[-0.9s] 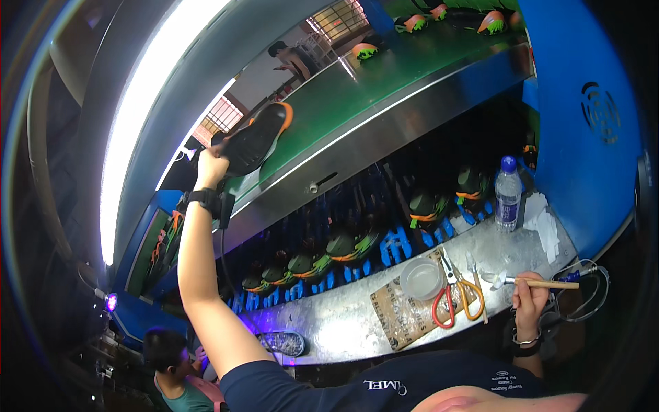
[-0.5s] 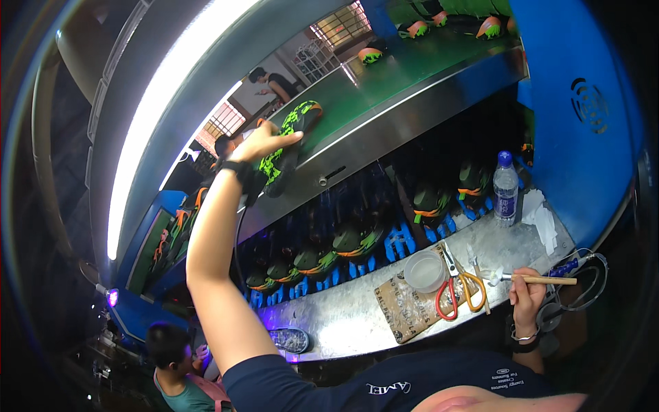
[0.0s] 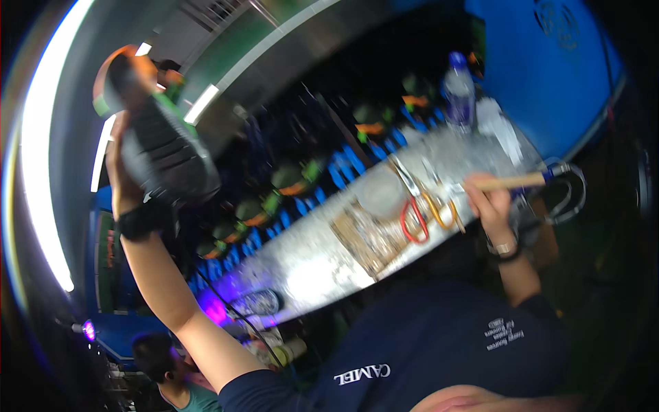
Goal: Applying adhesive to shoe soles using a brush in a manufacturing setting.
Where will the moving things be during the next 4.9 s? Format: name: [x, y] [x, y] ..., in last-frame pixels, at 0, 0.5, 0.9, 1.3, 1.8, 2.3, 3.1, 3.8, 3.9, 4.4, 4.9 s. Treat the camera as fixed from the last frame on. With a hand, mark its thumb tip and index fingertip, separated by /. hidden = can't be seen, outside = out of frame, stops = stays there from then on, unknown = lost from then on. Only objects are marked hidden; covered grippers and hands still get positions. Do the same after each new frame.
black sole with orange and green trim: [157, 132] [312, 280] [319, 279] [352, 282] [354, 287] [361, 277] [360, 275] [354, 265] [353, 263] [351, 266] [351, 271]
wooden-handled glue brush: [499, 184] [409, 163] [410, 160] [405, 186] [402, 199] [412, 215] [410, 208] [411, 261] [410, 268] [405, 232] [398, 228]
left hand: [130, 122]/[154, 108] [279, 257]/[322, 249] [293, 258]/[328, 252] [316, 243]/[352, 241] [322, 243]/[355, 243] [323, 243]/[347, 237] [320, 247]/[335, 227] [312, 242]/[320, 217] [310, 239]/[318, 214] [308, 245]/[318, 219] [308, 252]/[316, 221]
right hand: [469, 189]/[467, 184] [395, 178]/[396, 175] [392, 180]/[391, 175] [381, 205]/[377, 199] [378, 209]/[373, 204] [388, 230]/[385, 225] [384, 217]/[382, 213] [384, 271]/[381, 264] [383, 278]/[380, 272] [385, 243]/[380, 234] [373, 231]/[367, 225]

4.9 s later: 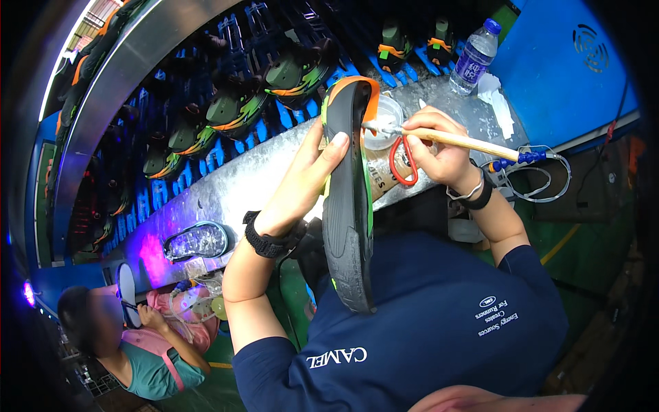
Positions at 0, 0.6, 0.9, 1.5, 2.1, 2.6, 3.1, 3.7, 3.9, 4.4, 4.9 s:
black sole with orange and green trim: [348, 194] [346, 194] [345, 193] [344, 191] outside outside outside outside outside hidden hidden
wooden-handled glue brush: [445, 138] [445, 143] [452, 128] [463, 135] [521, 169] [523, 169] [514, 148] [505, 140] [512, 146] [497, 144] [452, 120]
left hand: [348, 136]/[344, 112] [346, 135]/[340, 108] [346, 133]/[342, 106] [361, 129]/[358, 107] unknown
right hand: [411, 137]/[410, 127] [415, 146]/[412, 139] [431, 125]/[422, 121] [441, 141]/[439, 138] [515, 166]/[510, 156] [517, 163]/[511, 154] [507, 144]/[503, 136] [499, 136]/[493, 128] [505, 143]/[499, 134] [493, 139]/[483, 128] [444, 116]/[431, 105]

